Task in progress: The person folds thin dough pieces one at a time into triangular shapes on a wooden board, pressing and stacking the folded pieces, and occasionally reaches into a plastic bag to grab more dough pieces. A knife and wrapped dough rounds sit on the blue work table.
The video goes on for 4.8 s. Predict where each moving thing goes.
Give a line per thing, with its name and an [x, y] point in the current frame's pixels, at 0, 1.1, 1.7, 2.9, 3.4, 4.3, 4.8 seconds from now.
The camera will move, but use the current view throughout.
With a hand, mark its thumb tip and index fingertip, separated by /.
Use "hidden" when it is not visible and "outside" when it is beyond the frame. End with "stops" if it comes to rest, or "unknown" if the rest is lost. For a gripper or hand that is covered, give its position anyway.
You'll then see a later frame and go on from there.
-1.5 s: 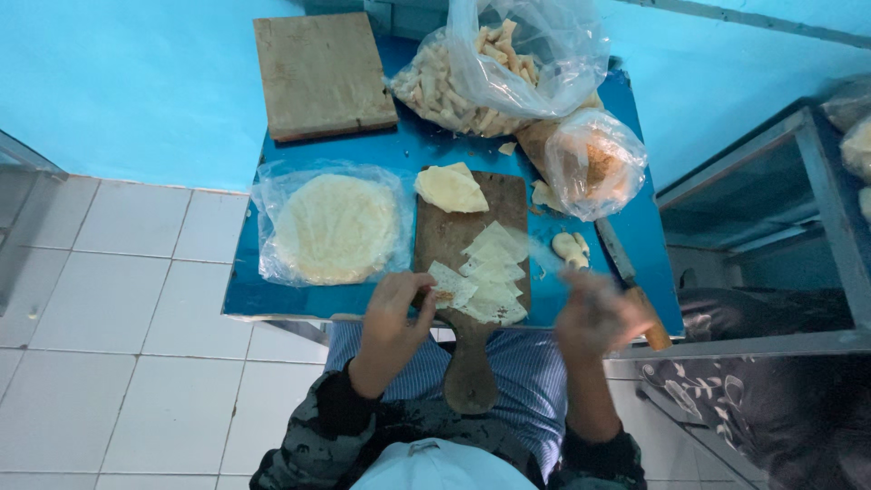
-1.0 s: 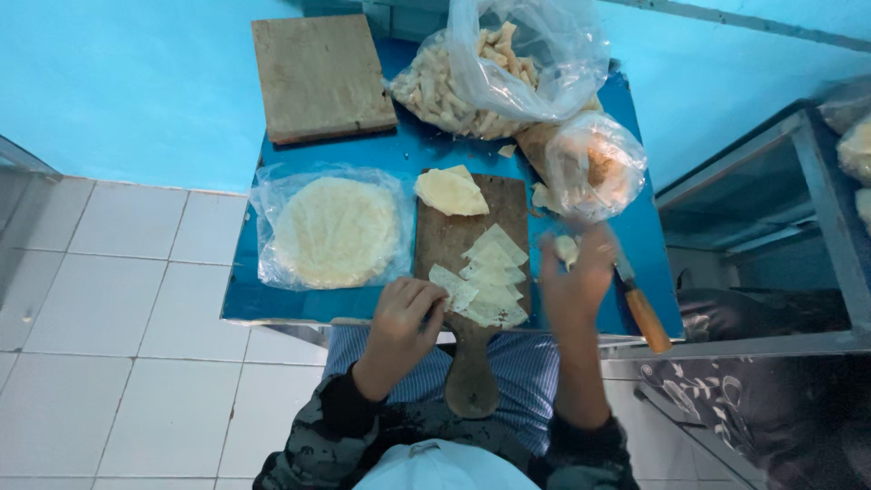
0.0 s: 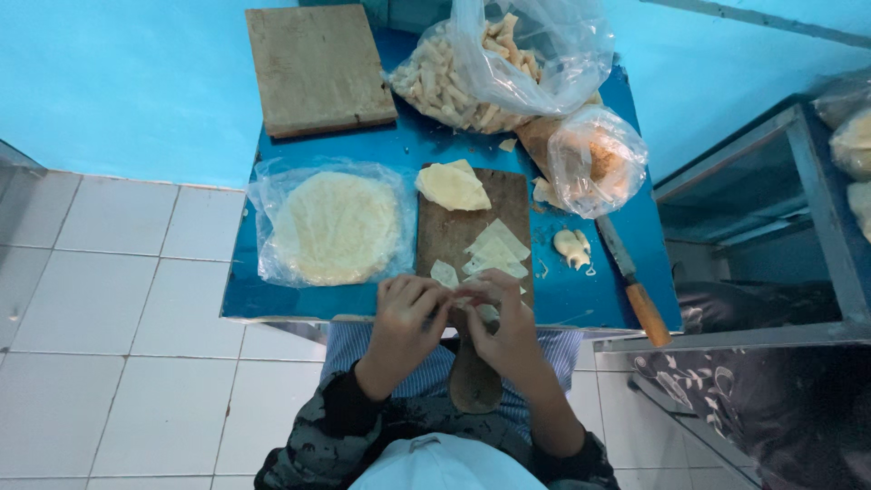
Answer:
thin dough wrapper: [445, 278] [441, 274] [439, 270] [439, 266] [427, 256] hidden hidden
left hand: [446, 306]/[446, 295] [438, 295]/[437, 287] [433, 289]/[438, 281] [432, 278]/[429, 269] [412, 270]/[410, 252] [456, 304]/[449, 281] [466, 312]/[463, 306]
right hand: [465, 309]/[476, 280] [458, 289]/[451, 259] [457, 284]/[441, 256] [455, 284]/[448, 262] [440, 263]/[427, 222] [562, 216]/[563, 199] [597, 191]/[611, 178]

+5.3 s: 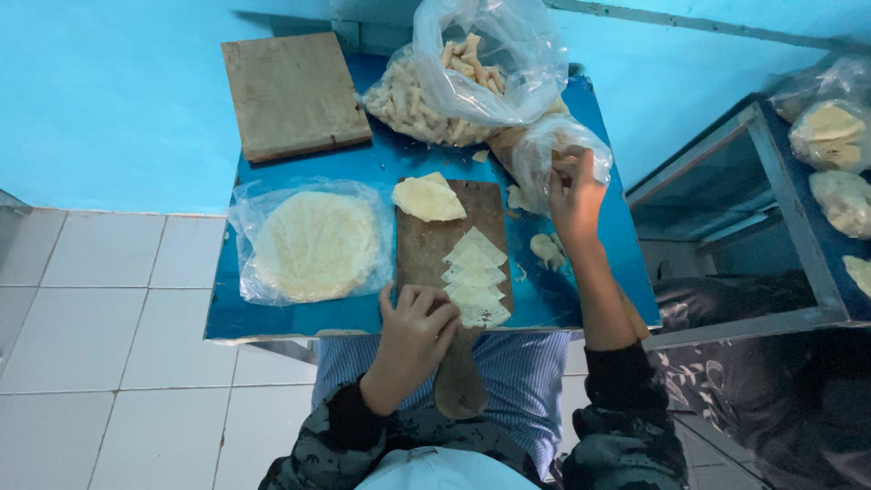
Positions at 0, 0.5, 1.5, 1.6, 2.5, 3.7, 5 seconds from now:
small translucent plastic spoon: [562, 159] [570, 168] [572, 185] [574, 186] [494, 294] hidden hidden
left hand: [455, 326]/[453, 316] [455, 324]/[453, 316] [451, 325]/[451, 314] [450, 326]/[451, 314] [442, 317]/[436, 303] [448, 307]/[458, 291] [467, 329]/[467, 310]
right hand: [553, 169]/[567, 154] [593, 168]/[617, 159] [584, 183]/[599, 171] [591, 180]/[611, 169] [534, 302]/[558, 288] [551, 248]/[585, 226] [480, 327]/[485, 312]

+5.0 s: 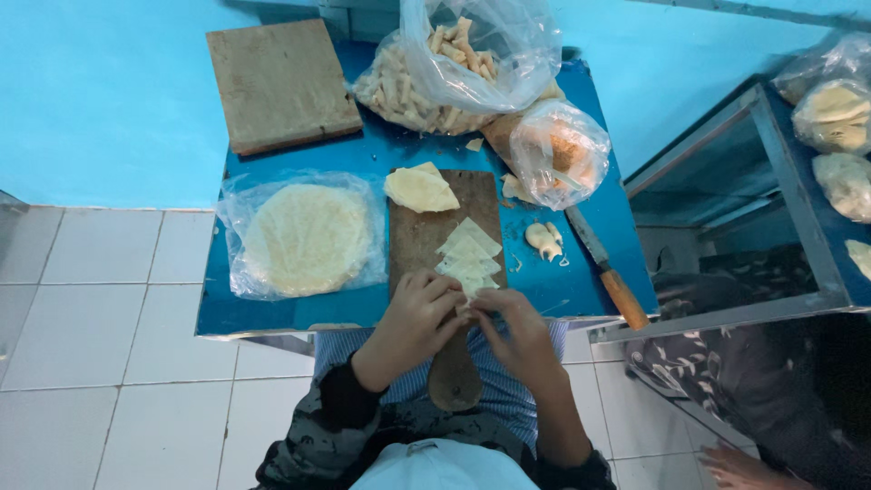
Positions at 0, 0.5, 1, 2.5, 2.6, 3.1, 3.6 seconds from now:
thin dough wrapper: [468, 302] [470, 299] [467, 288] [466, 280] [465, 276] [466, 282] [460, 281]
left hand: [464, 320]/[463, 301] [460, 312]/[460, 303] [457, 308]/[459, 301] [456, 283]/[453, 274] [460, 288]/[454, 280] [456, 284]/[454, 279] [456, 279]/[452, 273]
right hand: [477, 318]/[482, 303] [474, 324]/[482, 294] [475, 306]/[477, 282] [475, 293]/[468, 260] [473, 287]/[467, 256] [478, 289]/[476, 278] [467, 307]/[463, 286]

